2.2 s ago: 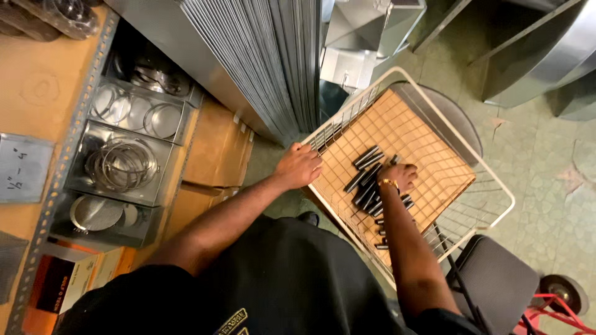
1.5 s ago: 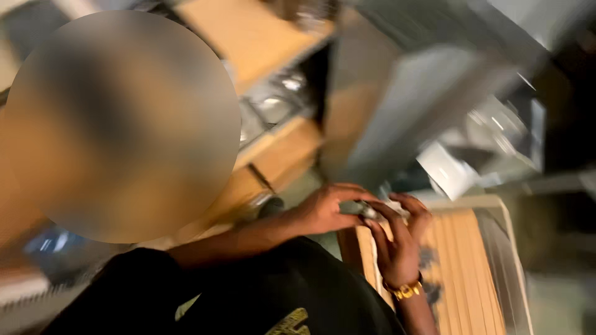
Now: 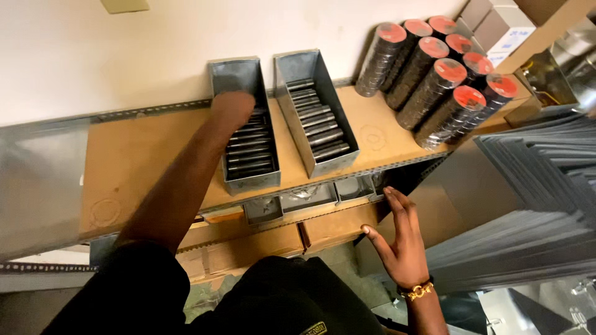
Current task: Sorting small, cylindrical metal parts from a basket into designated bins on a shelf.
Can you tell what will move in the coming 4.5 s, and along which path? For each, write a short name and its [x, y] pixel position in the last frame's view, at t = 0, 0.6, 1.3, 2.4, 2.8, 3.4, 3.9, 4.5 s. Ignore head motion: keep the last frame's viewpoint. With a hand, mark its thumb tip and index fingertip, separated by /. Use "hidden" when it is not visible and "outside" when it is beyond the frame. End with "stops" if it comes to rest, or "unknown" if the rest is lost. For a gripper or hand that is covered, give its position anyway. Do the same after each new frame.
short dark threaded metal pipe: hidden hidden hidden outside outside [354, 240] [248, 95] hidden
left hand: [242, 114]/[241, 116] [242, 127]/[236, 130] outside outside outside [358, 248]/[363, 235] [239, 104]/[239, 99] [242, 114]/[244, 119]
right hand: [367, 227]/[385, 191] [399, 255]/[422, 227] outside outside outside outside/[439, 288] [352, 261]/[396, 195] [353, 242]/[399, 182]

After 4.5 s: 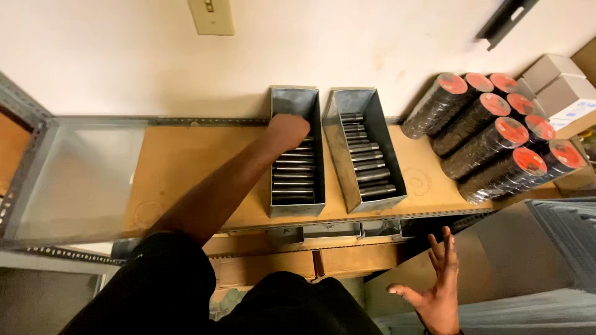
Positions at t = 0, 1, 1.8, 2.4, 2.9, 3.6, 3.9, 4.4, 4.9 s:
short dark threaded metal pipe: hidden hidden hidden outside outside outside [374, 272] [290, 118] hidden
left hand: [289, 136]/[290, 142] [404, 208]/[421, 193] outside outside outside outside [376, 276]/[382, 264] [292, 126]/[291, 113] [278, 133]/[280, 138]
right hand: [392, 291]/[452, 238] outside outside outside outside outside outside [398, 331]/[460, 294] [397, 297]/[458, 261]

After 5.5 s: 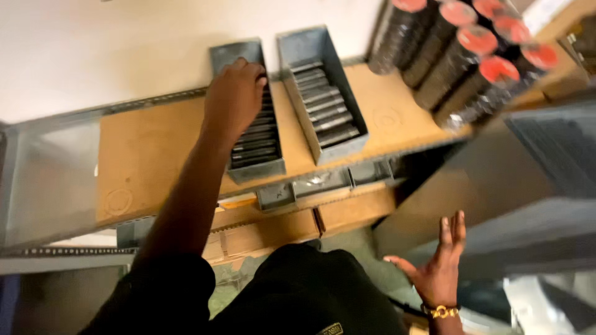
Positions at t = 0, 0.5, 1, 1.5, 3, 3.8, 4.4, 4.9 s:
short dark threaded metal pipe: hidden hidden hidden hidden [443, 327] [246, 92] hidden hidden
left hand: [262, 80]/[261, 76] [429, 269]/[433, 264] outside outside outside [244, 101]/[242, 89] [256, 83]/[249, 80] [249, 86]/[249, 86]
right hand: [388, 260]/[444, 219] [423, 334]/[501, 317] outside outside outside [383, 183]/[379, 188] [337, 135]/[333, 135] [340, 136]/[335, 134]

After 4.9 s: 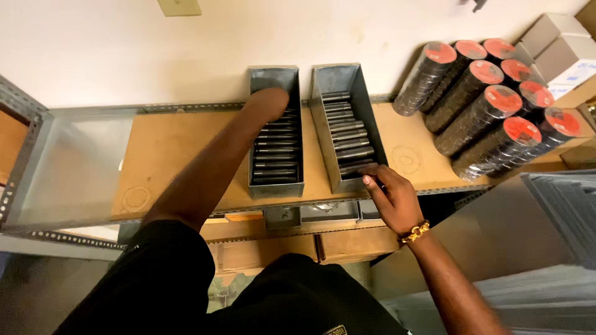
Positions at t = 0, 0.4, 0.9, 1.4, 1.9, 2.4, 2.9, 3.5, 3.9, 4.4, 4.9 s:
short dark threaded metal pipe: hidden hidden hidden hidden hidden hidden outside outside [378, 296] [278, 128] [278, 98]
left hand: [279, 112]/[278, 112] [323, 111]/[328, 107] outside outside outside outside outside outside [379, 314]/[390, 298] [271, 136]/[278, 119] [262, 94]/[266, 100]
right hand: [366, 175]/[360, 173] [389, 217]/[385, 206] outside outside outside outside outside outside outside/[434, 319] [353, 280]/[406, 235] [339, 220]/[391, 171]

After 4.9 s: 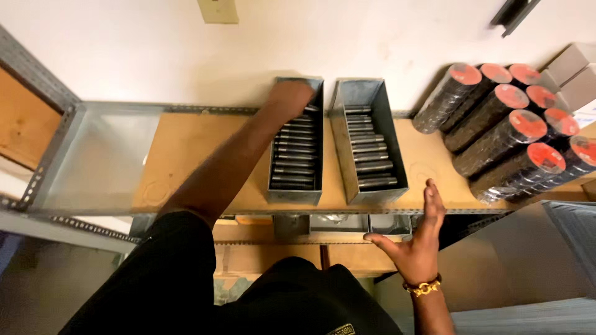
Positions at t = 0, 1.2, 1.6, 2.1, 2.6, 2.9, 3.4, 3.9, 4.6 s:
short dark threaded metal pipe: hidden hidden hidden hidden hidden hidden outside outside [326, 190]
left hand: [292, 104]/[295, 109] [412, 231]/[419, 225] outside outside outside outside outside outside [327, 206]/[332, 193]
right hand: [368, 235]/[428, 191] outside outside outside outside outside outside outside outside/[453, 318]

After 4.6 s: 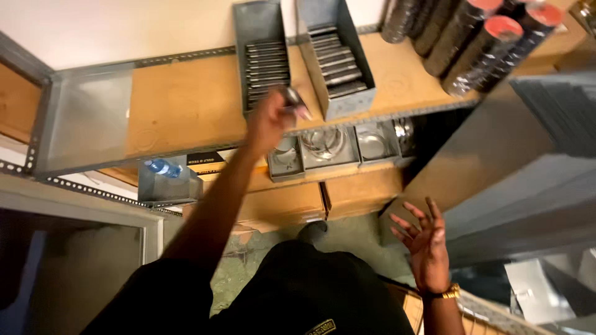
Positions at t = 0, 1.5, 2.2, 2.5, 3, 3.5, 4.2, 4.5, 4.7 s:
left hand: [298, 116]/[299, 101] [271, 27]/[265, 28] [451, 292]/[454, 286] outside/[444, 334] outside/[434, 328] outside/[434, 331] stops
right hand: [441, 232]/[429, 199] [425, 188]/[416, 162] [467, 321]/[469, 302] outside outside outside outside outside outside

